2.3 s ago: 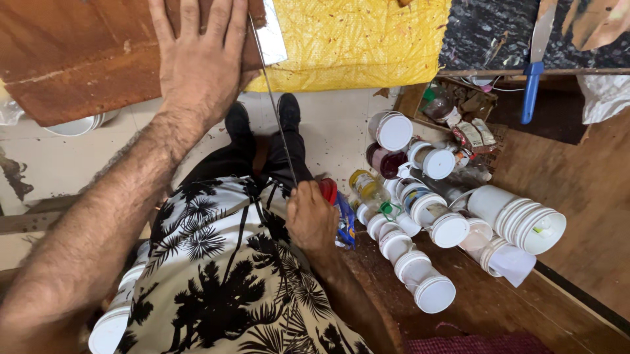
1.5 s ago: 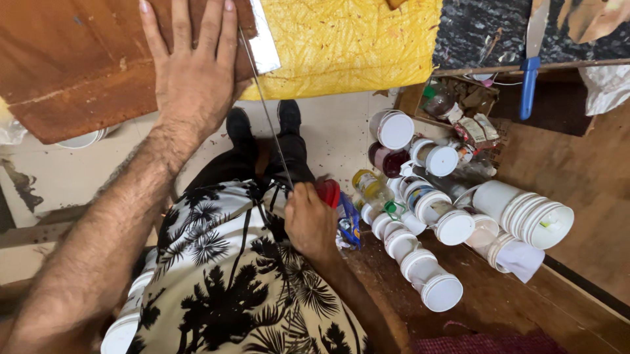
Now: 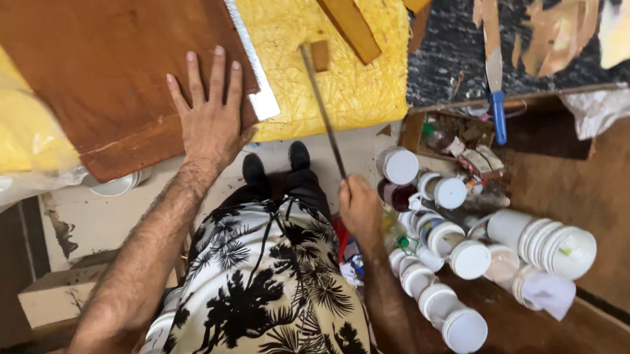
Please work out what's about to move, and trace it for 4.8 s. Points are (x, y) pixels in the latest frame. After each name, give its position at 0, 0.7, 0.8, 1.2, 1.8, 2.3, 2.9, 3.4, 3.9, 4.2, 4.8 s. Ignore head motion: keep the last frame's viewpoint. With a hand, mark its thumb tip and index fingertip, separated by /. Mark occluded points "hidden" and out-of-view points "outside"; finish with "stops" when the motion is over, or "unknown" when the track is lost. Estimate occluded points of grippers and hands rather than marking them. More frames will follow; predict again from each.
long serrated knife with dark handle: (326, 120) outside outside (383, 41) stops
small golden square cake piece: (416, 4) (416, 4) (416, 4) (430, 15) (324, 115) (293, 124) (273, 130) hidden hidden hidden (270, 128)
left hand: (255, 133)/(234, 67) (267, 126)/(241, 62) (267, 124)/(239, 61) (256, 136)/(231, 67) (241, 144)/(262, 113) (251, 135)/(263, 114) (257, 138)/(262, 119) (241, 145)/(238, 84) (253, 142)/(262, 97) (261, 118)/(281, 102) (253, 136)/(273, 106)
right hand: (344, 181)/(346, 185) (368, 32)/(373, 30) (398, 25)/(403, 22) (433, 14)/outside (328, 105)/(324, 99) (294, 130)/(299, 117) (269, 139)/(270, 126) (277, 135)/(281, 111) (280, 132)/(291, 110) (277, 131)/(288, 106) (266, 133)/(279, 109)

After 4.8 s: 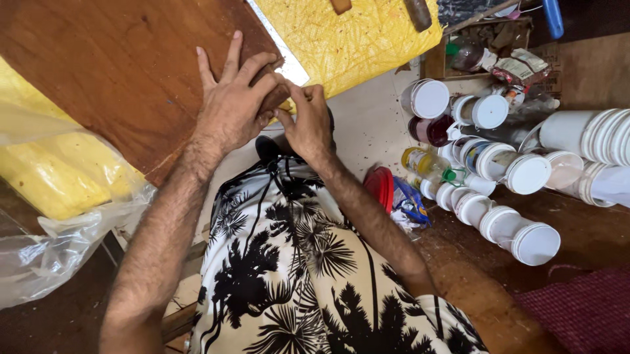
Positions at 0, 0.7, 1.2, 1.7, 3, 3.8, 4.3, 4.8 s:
small golden square cake piece: (285, 104) (304, 120) (323, 59) outside (272, 96) hidden hidden hidden
blue-handled palette knife: (553, 17) (553, 17) outside (451, 40) outside stops
left hand: (268, 121)/(281, 84) (307, 132)/(297, 96) (301, 61)/(319, 46) (336, 3)/outside (240, 131)/(240, 95) (226, 115)/(242, 90) (228, 111)/(234, 72) (212, 144)/(177, 91)
right hand: (282, 113)/(289, 84) (332, 129)/(332, 111) (500, 69)/(507, 31) (463, 122)/(455, 92) (294, 95)/(289, 81) (265, 115)/(264, 101) (267, 107)/(262, 90) (284, 88)/(268, 66)

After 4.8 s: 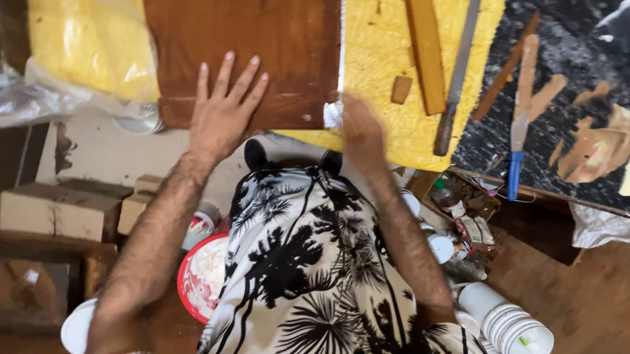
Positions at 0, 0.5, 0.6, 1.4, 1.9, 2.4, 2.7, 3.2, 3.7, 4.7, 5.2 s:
small brown cake piece: (401, 89) (401, 86) (391, 94) (367, 109) (315, 156) (273, 146) (278, 131) (274, 126) hidden hidden hidden
left hand: (256, 127)/(267, 70) (269, 117)/(311, 95) (271, 118)/(313, 97) (232, 133)/(234, 74) (243, 133)/(235, 65) (264, 126)/(276, 70) (271, 126)/(284, 69) (260, 127)/(284, 74) (262, 123)/(284, 74) (275, 110)/(287, 77) (279, 112)/(287, 77)
right hand: (344, 117)/(342, 95) (392, 90)/(403, 83) (387, 100)/(392, 97) (374, 113)/(377, 99) (325, 162)/(324, 147) (281, 151)/(287, 146) (284, 139)/(289, 136) (284, 130)/(290, 127) (281, 127)/(293, 129) (304, 119)/(300, 95) (303, 125)/(299, 93)

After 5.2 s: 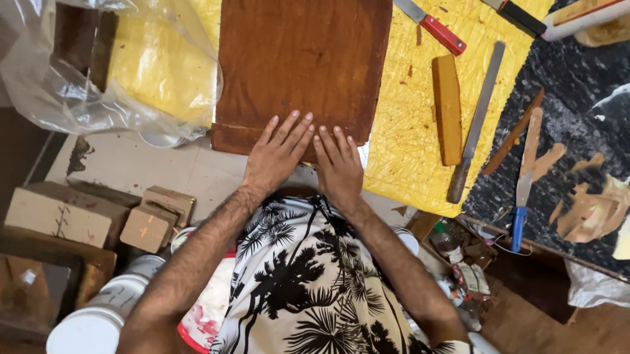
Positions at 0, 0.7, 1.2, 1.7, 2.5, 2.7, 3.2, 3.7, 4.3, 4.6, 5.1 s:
long golden cake strip: (448, 109) (448, 109) (448, 109) (448, 109) (407, 130) (383, 176) (346, 196) (334, 180) (343, 187) (346, 208) (380, 189)
large clear plastic bag: (108, 69) (108, 69) (108, 69) (90, 63) (133, 119) stops
left hand: (297, 152)/(309, 124) (323, 170)/(321, 126) (327, 172)/(327, 131) (112, 68)/(83, 46) (342, 198)/(343, 177) (370, 209)/(358, 183) (347, 201)/(339, 185) (340, 184)/(331, 183) (351, 217)/(326, 182) (359, 213)/(341, 181) (375, 210)/(368, 176)
right hand: (316, 166)/(318, 138) (352, 174)/(376, 139) (370, 166)/(383, 143) (360, 157)/(365, 145) (412, 161)/(424, 150) (383, 206)/(395, 197) (362, 200)/(363, 181) (348, 175)/(349, 158) (361, 187)/(361, 165) (368, 185)/(363, 163) (394, 183)/(402, 146)

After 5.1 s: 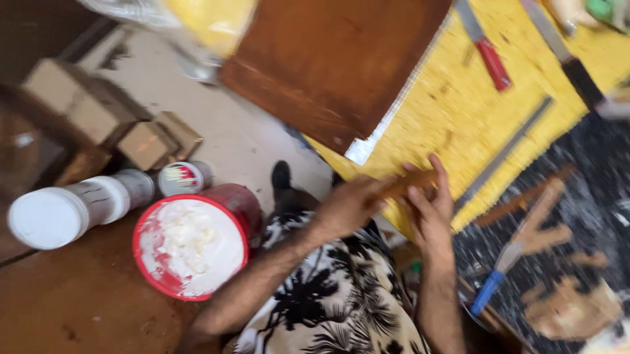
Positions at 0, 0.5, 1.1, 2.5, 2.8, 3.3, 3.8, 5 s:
long golden cake strip: (402, 187) (443, 167) hidden hidden hidden (481, 145) stops
large clear plastic bag: (177, 25) (177, 25) outside (203, 5) (177, 2) (180, 12) (154, 33) (154, 33)
thick brown cake strip: hidden hidden hidden hidden hidden hidden (235, 37) (353, 205)
left hand: (385, 206)/(391, 173) (372, 216)/(380, 184) (114, 31)/(89, 12) (51, 60)/(41, 26) (53, 52)/(43, 18) (50, 17)/outside (194, 67)/(196, 16) (357, 214)/(353, 181)
right hand: (412, 188)/(430, 158) (478, 139)/(495, 139) (198, 56)/(190, 45) (46, 6)/outside outside outside (252, 56)/outside (444, 222)/(476, 221)

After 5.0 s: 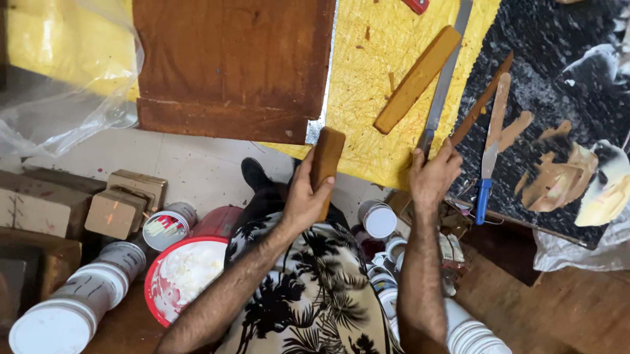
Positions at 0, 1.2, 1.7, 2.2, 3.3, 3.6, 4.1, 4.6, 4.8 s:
long serrated knife with dark handle: (445, 79) (385, 113) (383, 126) (392, 102) (386, 110) (383, 119) (367, 128) (363, 146) (372, 145)
thick brown cake strip: (326, 169) (360, 126) (349, 141) (349, 132) (346, 137) (332, 142) (324, 142) (323, 142) (329, 141)
left hand: (332, 176)/(317, 147) (363, 119)/(362, 90) (350, 160)/(330, 124) (358, 147)/(342, 114) (343, 155)/(359, 132) (348, 155)/(363, 132) (340, 146)/(363, 128) (338, 144)/(360, 123) (347, 151)/(348, 118)
right hand: (418, 149)/(446, 136) (373, 200)/(386, 177) (377, 192)/(390, 170) (385, 179)/(394, 162) (386, 179)/(390, 184) (388, 184)/(391, 187) (375, 192)/(380, 195) (374, 204)/(378, 204) (385, 200)/(388, 202)

